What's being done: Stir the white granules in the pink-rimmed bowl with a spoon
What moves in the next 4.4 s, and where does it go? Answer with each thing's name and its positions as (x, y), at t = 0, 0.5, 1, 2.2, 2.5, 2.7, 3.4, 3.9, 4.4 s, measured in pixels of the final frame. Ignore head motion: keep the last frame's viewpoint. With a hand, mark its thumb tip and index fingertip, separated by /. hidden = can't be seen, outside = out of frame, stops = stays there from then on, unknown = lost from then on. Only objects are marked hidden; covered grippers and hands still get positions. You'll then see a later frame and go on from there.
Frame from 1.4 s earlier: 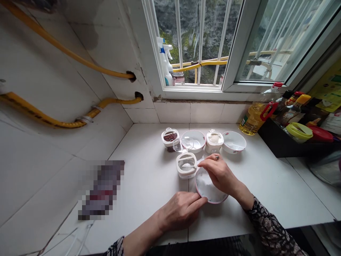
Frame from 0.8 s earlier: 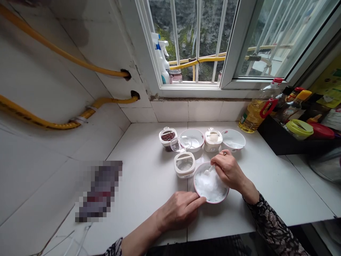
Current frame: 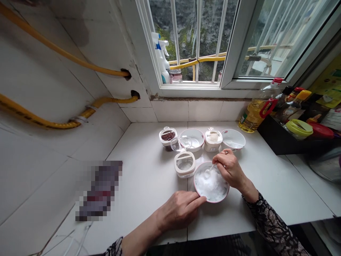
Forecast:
small white plastic spoon: (212, 168) (211, 169) (211, 171) (196, 160) (209, 167) (208, 169) (210, 164) (196, 161) (208, 169)
right hand: (218, 161)/(214, 167) (220, 161)/(214, 167) (217, 162)/(213, 169) (212, 159)/(205, 160) (217, 159)/(213, 163) (215, 162)/(210, 167) (219, 153)/(217, 156) (212, 160)/(204, 163) (216, 162)/(210, 166)

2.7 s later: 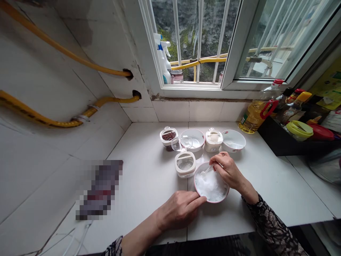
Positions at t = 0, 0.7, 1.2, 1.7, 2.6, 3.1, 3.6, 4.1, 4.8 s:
small white plastic spoon: (208, 169) (210, 164) (196, 161) (209, 169) (212, 168) (212, 168) (213, 168) (208, 163) (219, 168)
right hand: (215, 162)/(210, 167) (220, 154)/(217, 156) (212, 160)/(205, 163) (216, 162)/(211, 167) (219, 161)/(214, 166) (220, 160)/(215, 166) (220, 160)/(216, 165) (219, 154)/(216, 157) (229, 158)/(226, 164)

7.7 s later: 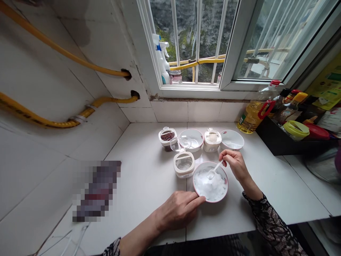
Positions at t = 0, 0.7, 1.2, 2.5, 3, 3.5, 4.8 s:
small white plastic spoon: (215, 170) (192, 164) (215, 169) (211, 165) (190, 165) (214, 168) (195, 159)
right hand: (224, 158)/(220, 162) (205, 163)/(197, 166) (223, 161)/(218, 167) (220, 155)/(217, 159) (205, 165)/(194, 168) (221, 161)/(217, 167) (209, 156)/(205, 157)

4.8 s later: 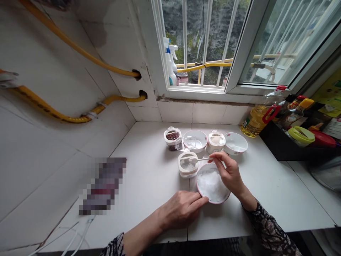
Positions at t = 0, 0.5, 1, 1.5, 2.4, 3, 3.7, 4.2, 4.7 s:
small white plastic spoon: (199, 160) (214, 166) (216, 170) (215, 170) (194, 166) (212, 174) (211, 165) (195, 164) (223, 168)
right hand: (213, 158)/(209, 158) (226, 158)/(221, 162) (222, 162)/(218, 168) (224, 159)/(221, 163) (208, 166)/(199, 168) (218, 166)/(214, 172) (221, 158)/(219, 159) (209, 164)/(203, 166) (233, 160)/(230, 165)

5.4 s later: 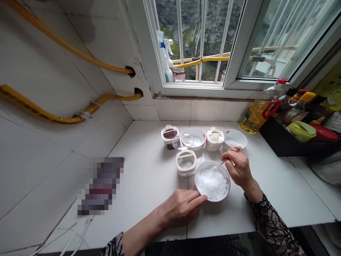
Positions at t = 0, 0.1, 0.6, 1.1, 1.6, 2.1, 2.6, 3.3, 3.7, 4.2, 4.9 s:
small white plastic spoon: (218, 166) (217, 167) (216, 167) (212, 170) (214, 168) (211, 170) (208, 169) (213, 166) (203, 155) (204, 160) (211, 167)
right hand: (226, 158)/(222, 164) (225, 159)/(221, 165) (226, 157)/(222, 161) (218, 162)/(214, 168) (221, 160)/(217, 166) (219, 163)/(215, 169) (217, 163)/(213, 169) (223, 156)/(220, 159) (216, 151)/(212, 152) (219, 157)/(212, 158) (221, 157)/(217, 162)

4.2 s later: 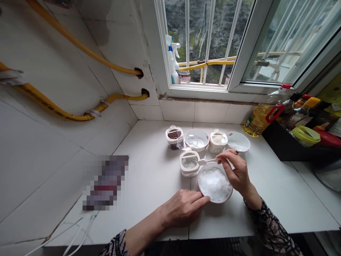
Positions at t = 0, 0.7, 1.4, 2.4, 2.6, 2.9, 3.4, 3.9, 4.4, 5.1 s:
small white plastic spoon: (208, 161) (214, 169) (215, 166) (211, 163) (213, 166) (212, 168) (216, 168) (204, 156) (218, 174) (225, 171)
right hand: (223, 158)/(216, 160) (224, 159)/(220, 163) (224, 157)/(222, 159) (225, 158)/(219, 161) (221, 161)/(217, 165) (220, 162)/(215, 166) (226, 158)/(223, 161) (218, 155)/(213, 156) (229, 163)/(225, 169) (232, 159)/(229, 164)

